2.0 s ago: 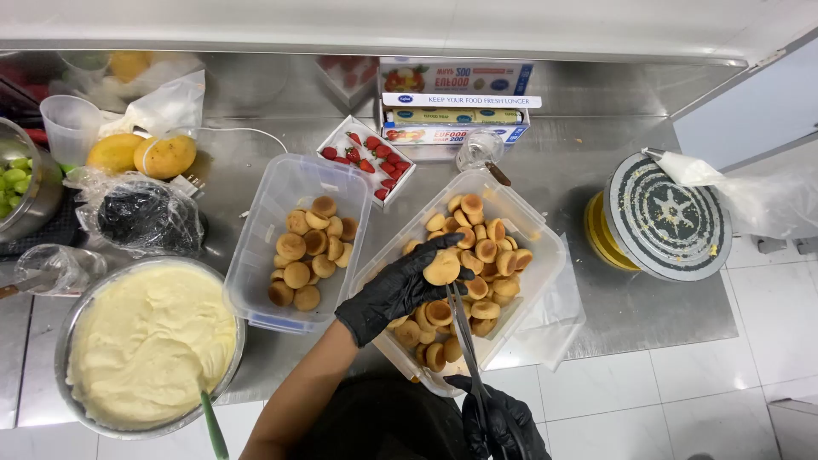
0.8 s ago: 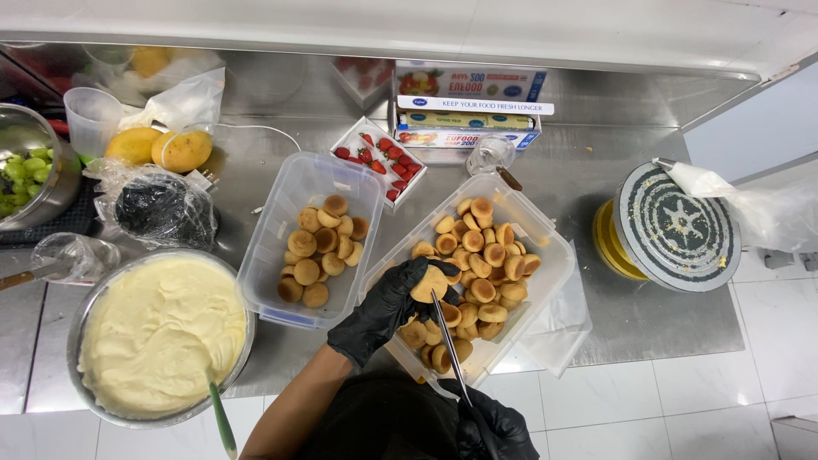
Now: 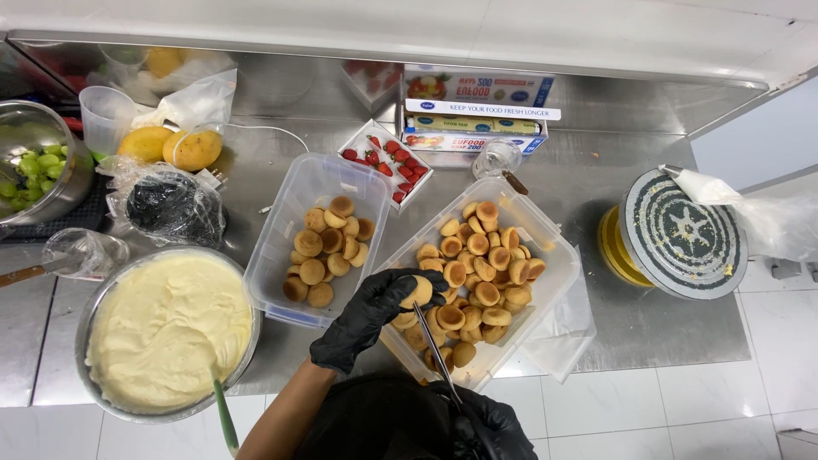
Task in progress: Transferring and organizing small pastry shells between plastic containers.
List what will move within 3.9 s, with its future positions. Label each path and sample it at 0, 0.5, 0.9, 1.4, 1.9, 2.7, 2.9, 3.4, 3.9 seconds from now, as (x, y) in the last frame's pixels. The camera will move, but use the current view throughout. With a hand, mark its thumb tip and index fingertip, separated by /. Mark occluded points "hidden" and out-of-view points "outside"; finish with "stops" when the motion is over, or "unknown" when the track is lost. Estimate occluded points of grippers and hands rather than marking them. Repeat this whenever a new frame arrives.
metal scissors with black handles: (451, 387) (446, 388) (505, 373) (507, 372) (512, 370) stops
left hand: (415, 292)/(441, 285) (412, 277)/(426, 266) (397, 246)/(390, 219) (457, 267)/(450, 242) (452, 263)/(447, 226) (450, 268)/(432, 230) (434, 256)/(434, 241) (440, 247)/(440, 233) (464, 268)/(468, 246)
right hand: (462, 419)/(456, 389) (440, 415)/(448, 373) (495, 394)/(491, 367) (508, 383)/(490, 366) (513, 379)/(495, 360) stops

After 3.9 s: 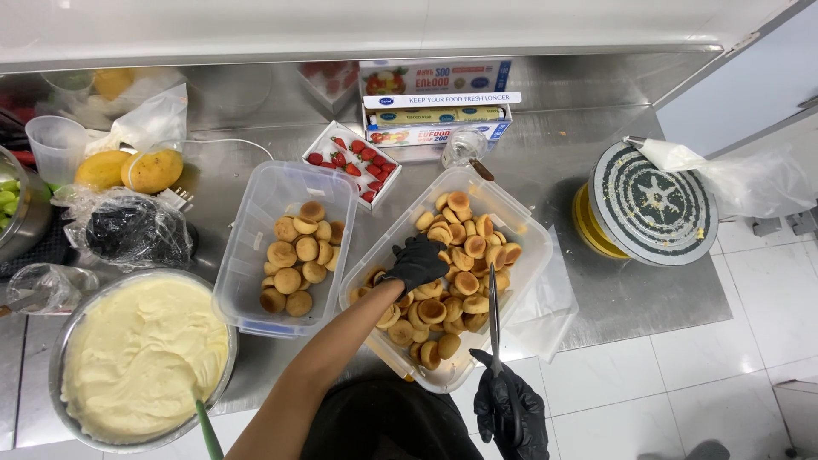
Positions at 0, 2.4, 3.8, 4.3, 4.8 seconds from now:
metal scissors with black handles: (496, 365) (474, 390) (457, 387) (448, 389) (488, 373)
left hand: (442, 267)/(444, 245) (409, 309)/(405, 284) (386, 312)/(412, 292) (395, 316)/(396, 281) (364, 266)/(361, 238)
right hand: (497, 374)/(478, 360) (512, 403)/(482, 395) (473, 396)/(451, 375) (458, 407)/(446, 382) (492, 392)/(473, 364)

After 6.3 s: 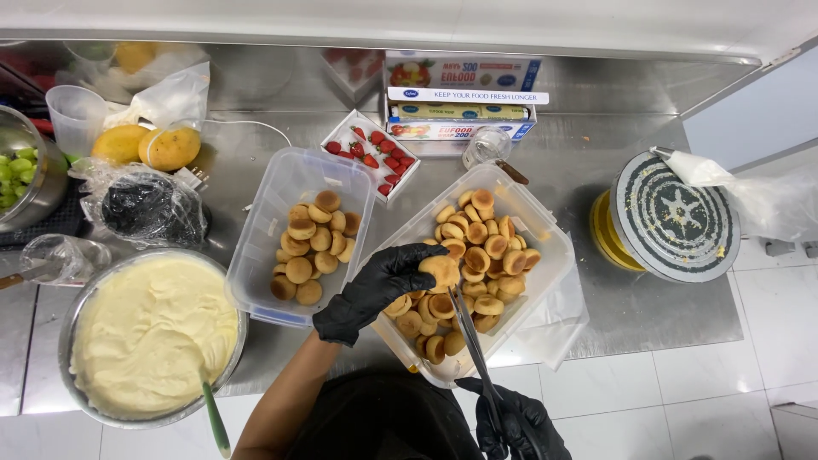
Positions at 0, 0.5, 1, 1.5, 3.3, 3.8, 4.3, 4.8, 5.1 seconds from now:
metal scissors with black handles: (487, 385) (480, 383) (477, 381) (458, 385) (510, 374) (490, 385) (480, 388) (471, 386) (467, 387)
small round golden pastry shell: (440, 272) (434, 276) (431, 275) (409, 280) hidden hidden hidden hidden hidden
small round golden pastry shell: hidden hidden hidden hidden (470, 254) (441, 279) (437, 286) (425, 279) (422, 291)
left hand: (431, 286)/(441, 252) (426, 290)/(435, 257) (420, 291)/(433, 257) (398, 291)/(408, 263) (457, 241)/(474, 246) (431, 274)/(451, 257) (433, 291)/(451, 267) (412, 277)/(442, 261) (411, 297)/(439, 271)
right hand: (507, 413)/(470, 384) (489, 407)/(470, 380) (488, 404)/(470, 380) (464, 417)/(454, 380) (517, 382)/(489, 372) (510, 409)/(480, 391) (484, 414)/(468, 381) (496, 408)/(457, 384) (480, 405)/(459, 383)

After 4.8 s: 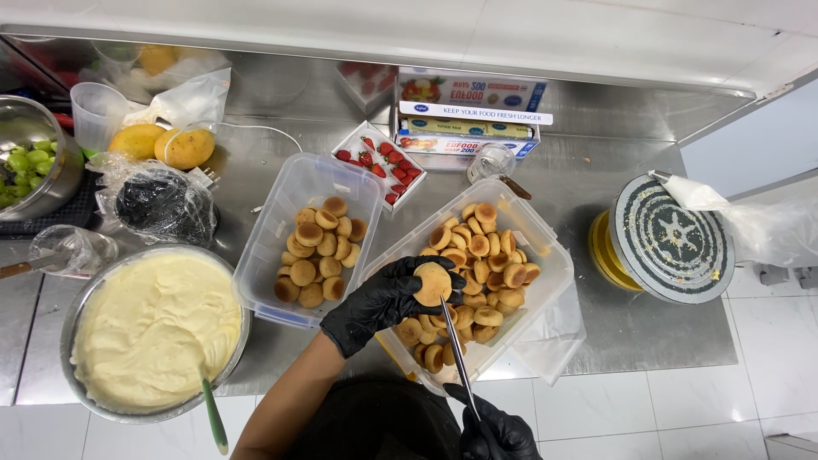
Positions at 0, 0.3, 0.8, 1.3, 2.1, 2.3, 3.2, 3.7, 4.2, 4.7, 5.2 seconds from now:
metal scissors with black handles: (469, 395) (464, 396) (443, 399) (519, 369) (503, 375) (489, 378) (468, 389) (451, 382) (531, 398) (501, 376) (475, 389)
small round golden pastry shell: (431, 284) (428, 295) (396, 306) (331, 265) (331, 265) (331, 265) (331, 265) hidden hidden hidden hidden
small round golden pastry shell: hidden hidden hidden hidden (474, 268) (464, 268) (436, 291) hidden hidden hidden hidden
small round golden pastry shell: hidden hidden hidden hidden hidden hidden hidden hidden hidden (478, 256) (442, 273)
left hand: (417, 281)/(447, 268) (416, 301)/(443, 277) (395, 335)/(412, 295) (440, 270)/(442, 244) (473, 282)/(476, 253) (463, 290)/(474, 252) (435, 313)/(448, 282) (353, 256)/(354, 225) (490, 223)/(482, 200) (459, 242)/(483, 248) (424, 265)/(450, 258)
right hand: (494, 418)/(454, 393) (477, 415)/(457, 392) (459, 425)/(455, 405) (536, 382)/(498, 362) (522, 390)/(482, 373) (506, 388)/(472, 382) (489, 415)/(458, 385) (459, 403)/(440, 388) (532, 399)/(493, 379) (512, 389)/(477, 376) (495, 415)/(462, 392)

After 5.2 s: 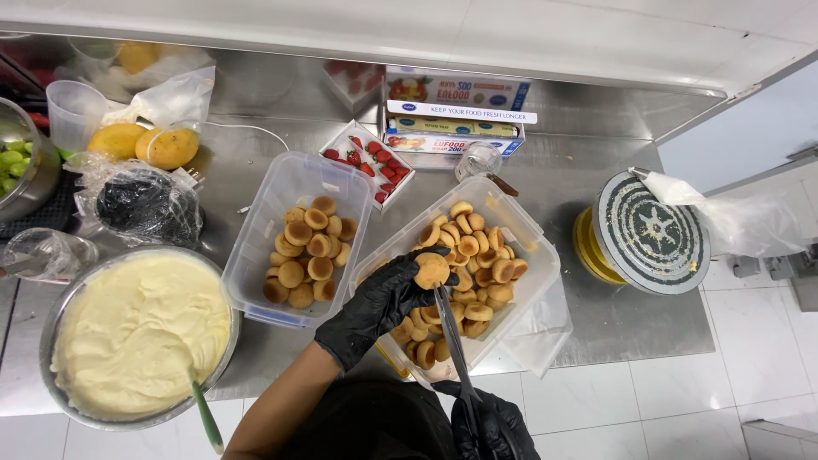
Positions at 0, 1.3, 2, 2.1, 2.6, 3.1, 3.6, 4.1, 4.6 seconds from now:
metal scissors with black handles: (465, 385) (447, 394) (443, 357) (436, 350) (429, 375) (460, 375) (482, 385) (465, 392) (454, 401)
large clear plastic container with yellow clips: (452, 284) (452, 284) (452, 284) (452, 284) (446, 301) (453, 304) stops
small round golden pastry shell: (431, 270) (417, 290) hidden hidden hidden hidden hidden hidden hidden
small round golden pastry shell: hidden hidden hidden hidden hidden (483, 251) (469, 271) (440, 285) (422, 302)
left hand: (413, 262)/(439, 255) (400, 302)/(408, 290) (317, 267)/(300, 236) (337, 261)/(326, 231) (475, 256)/(478, 234) (481, 264)/(487, 245) (466, 296)/(476, 259) (438, 309)/(448, 269) (418, 326)/(431, 287)
right hand: (485, 409)/(452, 388) (461, 415)/(449, 387) (432, 376)/(447, 350) (427, 372)/(439, 345) (445, 367)/(435, 360) (460, 381)/(444, 369) (500, 403)/(465, 379) (477, 414)/(454, 389) (473, 411)/(442, 396)

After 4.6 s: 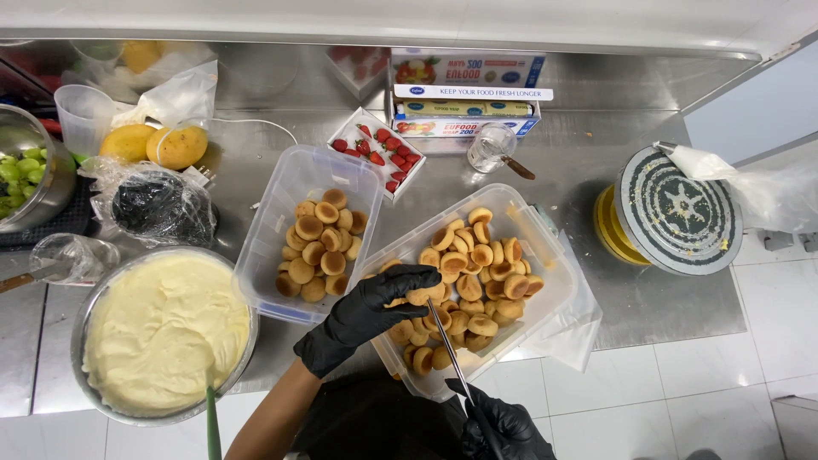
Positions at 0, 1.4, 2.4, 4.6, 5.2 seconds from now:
metal scissors with black handles: (465, 388) (510, 393) (516, 388) hidden hidden
small round golden pastry shell: hidden hidden (498, 278) (381, 304) hidden
left hand: (423, 318)/(434, 277) (490, 263)/(496, 240) (482, 264)/(496, 266) (371, 325)/(402, 300) (465, 253)/(473, 245)
right hand: (485, 398)/(454, 383) (514, 414)/(497, 388) (529, 410)/(495, 383) unknown

